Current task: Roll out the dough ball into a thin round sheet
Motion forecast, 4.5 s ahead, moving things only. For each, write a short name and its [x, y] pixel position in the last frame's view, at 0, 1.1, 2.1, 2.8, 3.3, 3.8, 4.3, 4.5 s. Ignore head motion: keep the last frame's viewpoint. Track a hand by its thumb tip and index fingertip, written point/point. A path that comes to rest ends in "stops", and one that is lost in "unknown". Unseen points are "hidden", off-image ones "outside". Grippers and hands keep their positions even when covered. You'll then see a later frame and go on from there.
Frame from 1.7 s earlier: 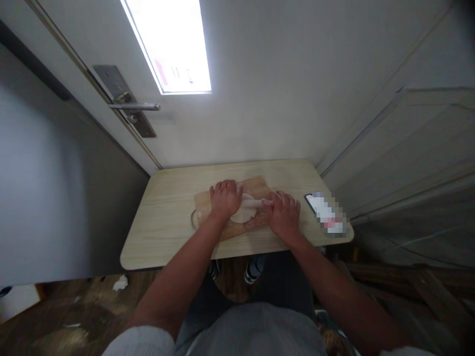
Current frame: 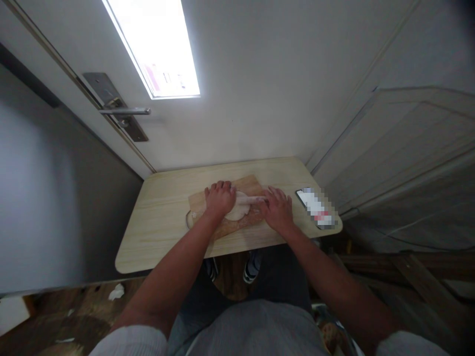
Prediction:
left hand: [233, 188]/[231, 187] [233, 187]/[231, 185] [233, 182]/[232, 177] [235, 186]/[233, 181] [235, 173]/[232, 171] [235, 184]/[233, 182] [234, 193]/[231, 188] [234, 188]/[232, 184]
right hand: [260, 199]/[263, 191] [302, 198]/[317, 192] [260, 183]/[262, 176] [263, 191]/[264, 184] [260, 179]/[261, 172] [262, 189]/[263, 184] [259, 202]/[263, 194] [258, 197]/[262, 192]

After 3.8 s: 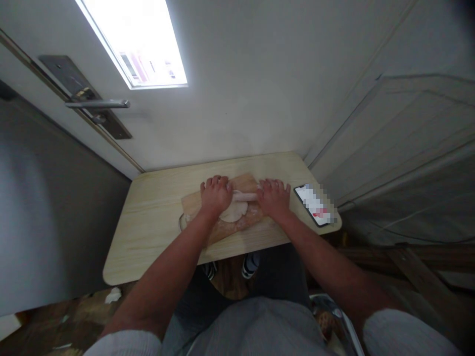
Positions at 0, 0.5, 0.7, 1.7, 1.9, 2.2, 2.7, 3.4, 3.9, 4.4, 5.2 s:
wooden rolling pin: [244, 197] [244, 203] [244, 200] [241, 190] [242, 193] [245, 201] [244, 195] [243, 193] [244, 202] [251, 197] [261, 192]
left hand: [230, 184]/[228, 181] [230, 194]/[227, 188] [230, 189]/[227, 184] [230, 175]/[227, 172] [232, 182]/[229, 178] [234, 193]/[231, 186] [233, 184]/[231, 178] [234, 180]/[231, 174] [234, 198]/[232, 188] [224, 187]/[225, 181] [235, 199]/[232, 194]
right hand: [259, 188]/[260, 182] [257, 203]/[260, 193] [256, 197]/[259, 192] [254, 180]/[255, 175] [254, 188]/[256, 184] [256, 204]/[260, 190] [253, 195]/[259, 184] [252, 189]/[254, 183] [254, 211]/[257, 197] [261, 207]/[267, 203] [265, 206]/[272, 206]

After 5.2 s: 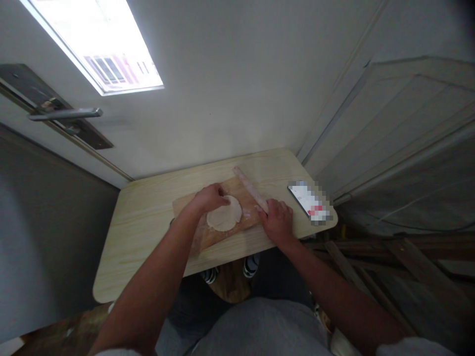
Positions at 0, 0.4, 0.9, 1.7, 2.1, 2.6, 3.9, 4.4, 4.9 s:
wooden rolling pin: [254, 193] [254, 192] [252, 193] [236, 201] [237, 201] [238, 200] [238, 192] [239, 191] [238, 196]
left hand: [227, 202]/[224, 197] [226, 199]/[226, 198] [215, 203]/[216, 195] [214, 184]/[213, 179] [221, 185]/[221, 184] [224, 186]/[222, 184] [223, 177]/[221, 181] [223, 175]/[221, 180] [224, 184]/[223, 180]
right hand: [258, 207]/[266, 207] [258, 207]/[266, 207] [259, 208]/[266, 207] [249, 204]/[248, 198] [247, 192]/[255, 200] [250, 189]/[253, 185] [248, 178]/[249, 170] [248, 175]/[250, 168] [248, 186]/[251, 176]

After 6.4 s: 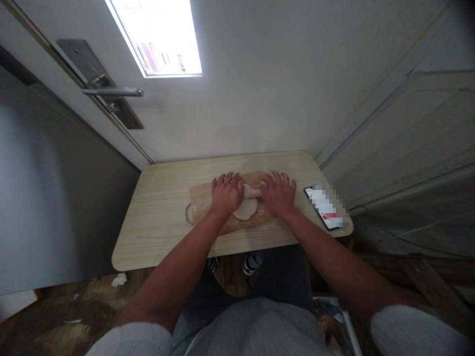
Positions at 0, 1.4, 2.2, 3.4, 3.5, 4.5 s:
wooden rolling pin: [251, 193] [249, 185] [251, 196] [255, 193] [255, 192] [269, 187]
left hand: [241, 183]/[239, 174] [240, 169]/[239, 164] [244, 189]/[240, 180] [249, 178]/[246, 173] [249, 177]/[247, 171] [240, 184]/[238, 177]
right hand: [264, 184]/[266, 175] [260, 170]/[261, 161] [261, 193]/[266, 183] [258, 195]/[268, 181] [258, 193]/[267, 180] [272, 195]/[275, 195]

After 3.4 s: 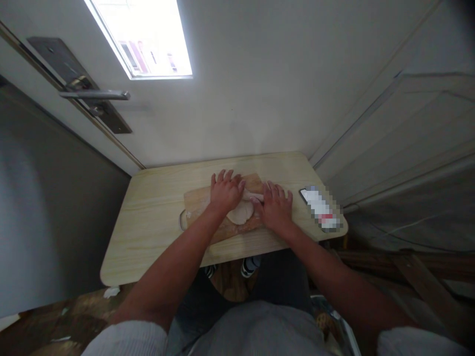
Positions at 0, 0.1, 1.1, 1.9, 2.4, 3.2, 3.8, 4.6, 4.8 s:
wooden rolling pin: [251, 197] [251, 196] [265, 190] [262, 195] [260, 195] [250, 207] [249, 203] [248, 196] [248, 196]
flattened round of dough: [240, 208] [240, 208] [236, 205] [237, 209] [234, 199] [237, 209] stops
left hand: [244, 183]/[241, 176] [245, 181]/[242, 175] [235, 189]/[233, 181] [238, 195]/[236, 196] [221, 192]/[224, 189] [238, 192]/[236, 186] [237, 190]/[237, 182] [236, 183]/[235, 180] [236, 181]/[235, 181]
right hand: [254, 199]/[263, 184] [254, 197]/[263, 183] [268, 198]/[271, 198] [267, 209]/[271, 205] [267, 210]/[270, 205] [256, 214]/[258, 204] [259, 198]/[261, 189] [259, 187]/[260, 179] [259, 185]/[261, 178]

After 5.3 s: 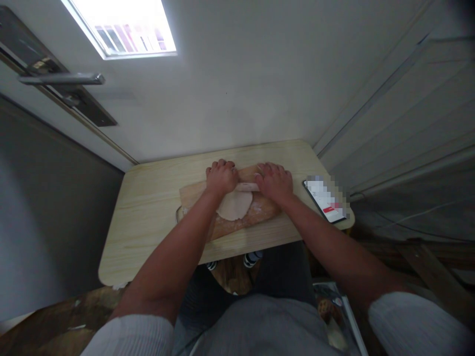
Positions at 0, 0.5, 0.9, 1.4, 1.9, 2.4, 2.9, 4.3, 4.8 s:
wooden rolling pin: [247, 187] [247, 186] [247, 188] [250, 202] [249, 199] [247, 193] [246, 187] [243, 180] [244, 182]
left hand: [235, 171]/[234, 168] [235, 168]/[234, 165] [235, 175]/[234, 169] [238, 199]/[232, 184] [238, 196]/[232, 180] [236, 185]/[233, 173] [235, 175]/[232, 167] [233, 163]/[231, 161] [233, 167]/[232, 163]
right hand: [258, 175]/[260, 165] [259, 174]/[260, 164] [259, 180]/[260, 171] [261, 199]/[263, 186] [259, 196]/[264, 181] [257, 185]/[262, 173] [257, 176]/[259, 167] [254, 167]/[255, 157] [251, 168]/[256, 159]

